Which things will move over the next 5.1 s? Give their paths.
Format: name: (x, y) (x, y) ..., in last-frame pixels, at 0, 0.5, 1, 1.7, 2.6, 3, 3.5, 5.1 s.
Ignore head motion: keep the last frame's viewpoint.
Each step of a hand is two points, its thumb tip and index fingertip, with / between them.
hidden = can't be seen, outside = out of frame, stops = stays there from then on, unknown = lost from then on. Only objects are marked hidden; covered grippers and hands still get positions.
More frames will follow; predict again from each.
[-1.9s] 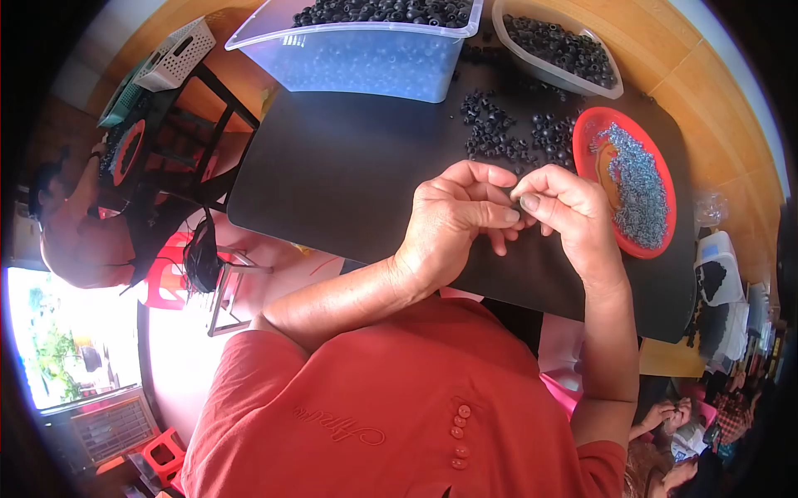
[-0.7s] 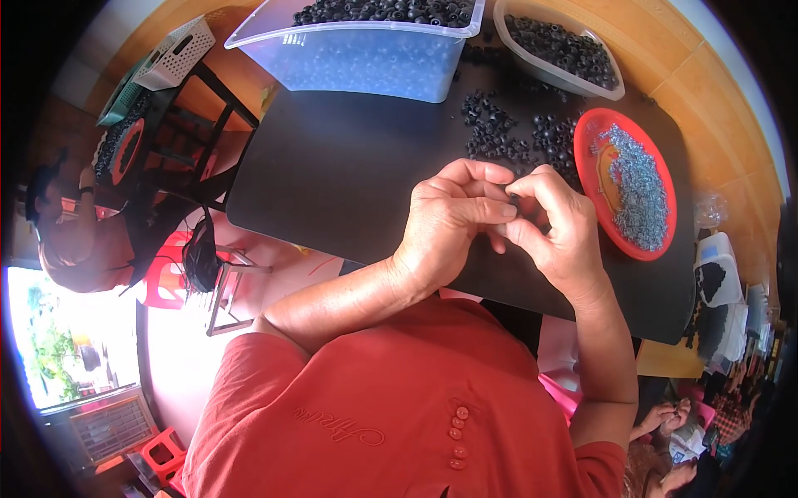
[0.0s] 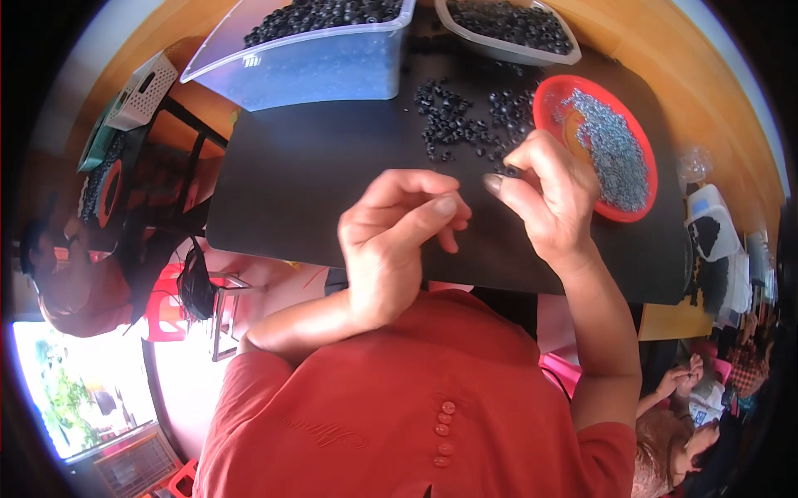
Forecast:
small black plastic cap: (479, 178) (481, 175) (521, 160) (582, 138) hidden hidden hidden hidden
left hand: (438, 201)/(447, 188) (193, 469)/(177, 449) outside/(142, 495) outside outside unknown
right hand: (493, 175)/(521, 171) (473, 181)/(493, 169) (497, 150)/(512, 135) (606, 122)/(566, 144) (413, 69)/(413, 62) (443, 104)/(442, 102) (436, 128)/(429, 121) (428, 141)/(429, 137)

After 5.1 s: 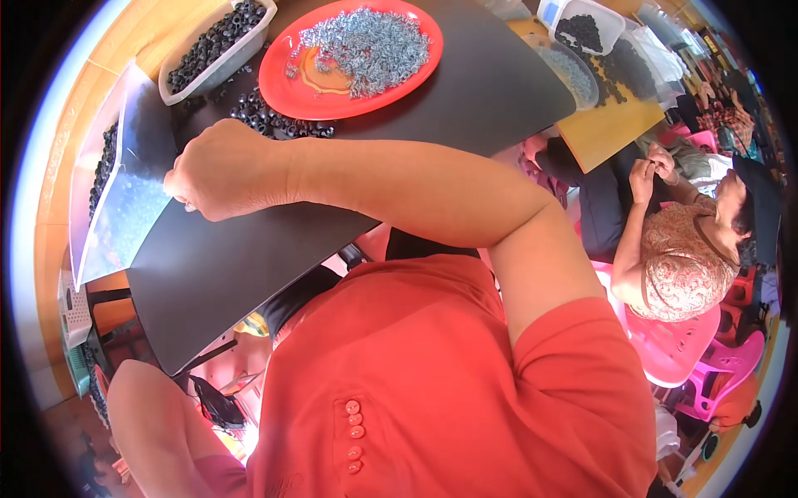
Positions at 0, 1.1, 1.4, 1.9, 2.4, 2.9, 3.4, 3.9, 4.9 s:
left hand: outside (365, 291)/(349, 283) (377, 284)/(357, 276) (382, 284)/(362, 273) (381, 278)/(361, 270) (377, 255)/(375, 252) (381, 254)/(382, 249) (381, 253)/(387, 245) (377, 212)/(375, 212)
right hand: (198, 201)/(200, 195) (215, 219)/(215, 212) (219, 218)/(218, 212) (228, 227)/(222, 222) (236, 223)/(225, 217) (244, 212)/(227, 206) (250, 206)/(231, 204) (234, 201)/(217, 199) (226, 128)/(221, 124)

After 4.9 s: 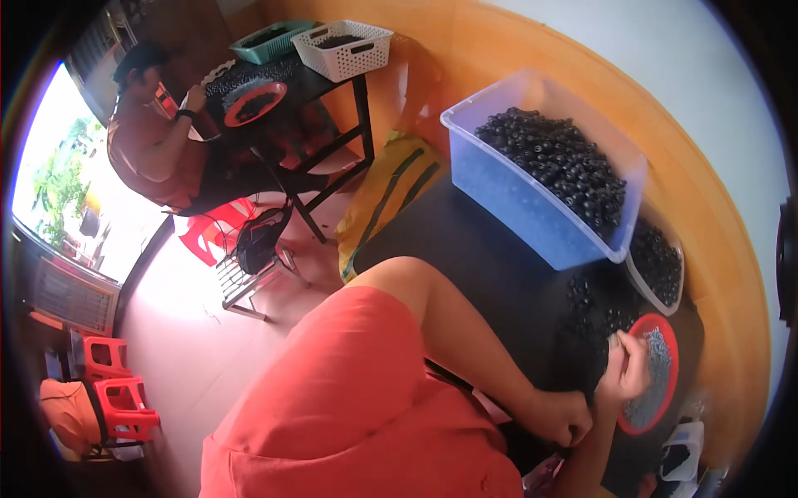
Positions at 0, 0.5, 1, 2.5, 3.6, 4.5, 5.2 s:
left hand: (565, 444)/(566, 444) (466, 297)/(471, 282) (461, 304)/(466, 290) (457, 301)/(463, 293) (458, 311)/(463, 304) (460, 316)/(466, 310) (565, 375)/(563, 369)
right hand: (617, 335)/(621, 333) (649, 320)/(652, 314) (618, 320)/(622, 318) (614, 315)/(620, 321) (628, 320)/(631, 319) (626, 324)/(632, 321) (591, 297)/(591, 285)

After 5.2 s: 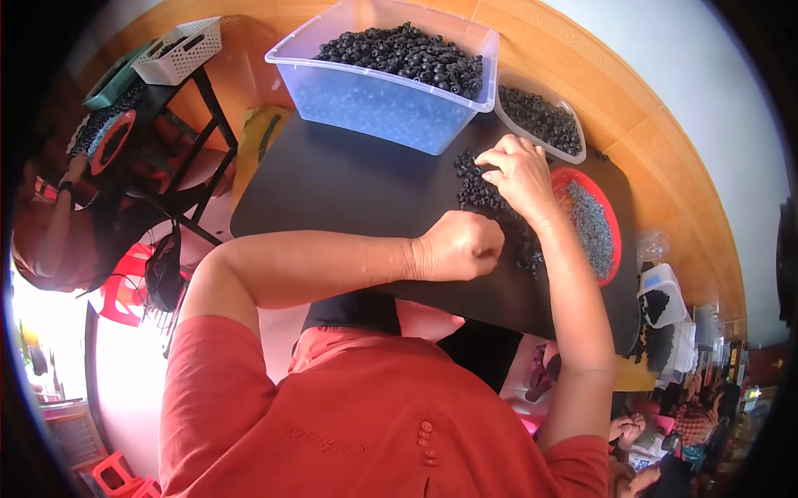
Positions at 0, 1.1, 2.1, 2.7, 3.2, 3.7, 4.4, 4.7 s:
small black plastic cap: hidden (497, 185) (491, 192) (528, 230) (527, 226) (531, 230) (526, 219) (525, 202)
left hand: (494, 259)/(488, 254) (489, 177)/(497, 189) (486, 187)/(492, 189) (524, 223)/(532, 228) (521, 221)/(529, 225) (523, 222)/(531, 226) (516, 213)/(526, 219) (516, 197)/(528, 204)
right hand: (488, 176)/(483, 164) (523, 192)/(533, 181) (566, 236)/(563, 230) (565, 242)/(562, 240) (559, 250)/(559, 247) (542, 230)/(542, 225) (484, 389)/(498, 361) (484, 360)/(491, 337)

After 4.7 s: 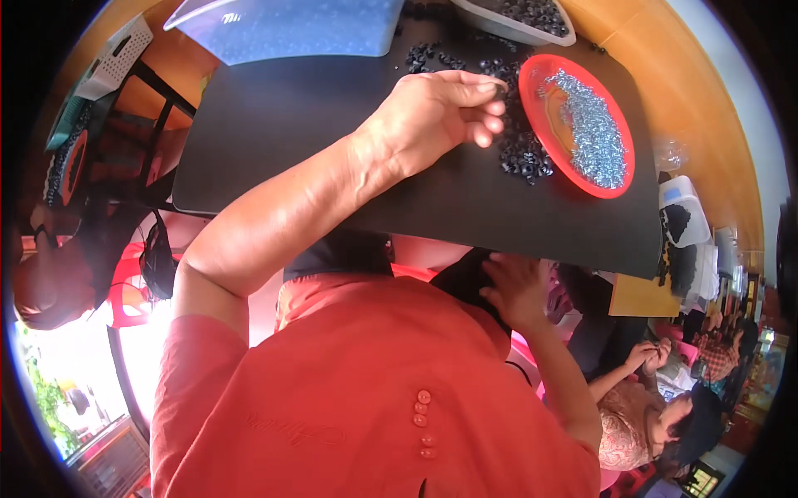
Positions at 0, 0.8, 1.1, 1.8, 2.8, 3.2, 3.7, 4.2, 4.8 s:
small black plastic cap: (500, 90) (464, 65) (450, 49) (444, 64) (447, 47) (455, 50) (469, 65) (461, 74) (465, 74)
left hand: (486, 84)/(504, 92) (453, 56)/(472, 63) (437, 44)/(458, 50) (430, 52)/(447, 61) (436, 42)/(445, 49) (441, 43)/(447, 55) (452, 60)/(468, 67) (448, 66)/(460, 74) (447, 70)/(458, 77)
right hand: (488, 289)/(493, 262) (555, 268)/(543, 267) (585, 316)/(567, 312) (533, 267)/(509, 273) (525, 205)/(527, 192) (522, 169)/(523, 154) (514, 110)/(515, 103) (475, 72)/(468, 62) (476, 69)/(469, 58)

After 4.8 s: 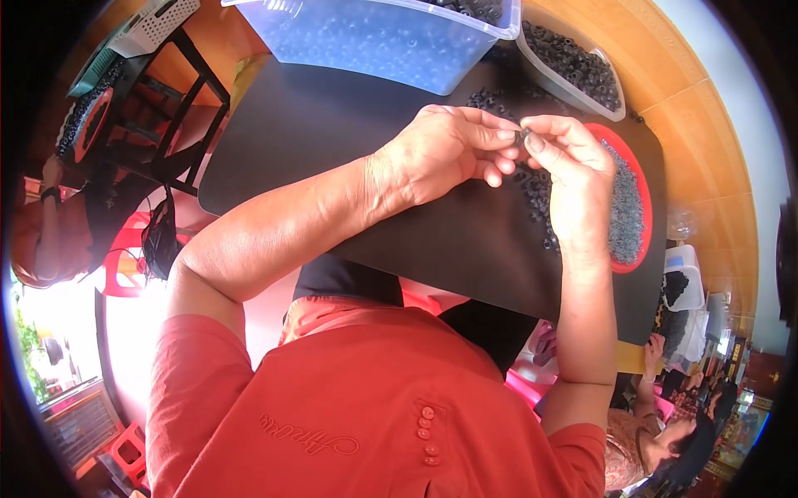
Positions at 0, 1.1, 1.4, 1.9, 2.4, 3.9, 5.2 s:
small black plastic cap: (522, 137) (516, 143) (517, 141) (515, 145) (510, 142) outside hidden
left hand: (506, 129)/(514, 136) (507, 137)/(509, 137) (503, 136)/(507, 139) (506, 141)/(508, 141) (499, 139)/(502, 142) (474, 92)/(482, 115) (219, 249)/(225, 250)
right hand: (535, 135)/(530, 122) (527, 143)/(525, 130) (528, 142)/(527, 132) (524, 142)/(522, 134) (517, 148)/(519, 136) (551, 7)/outside (622, 112)/(623, 109)

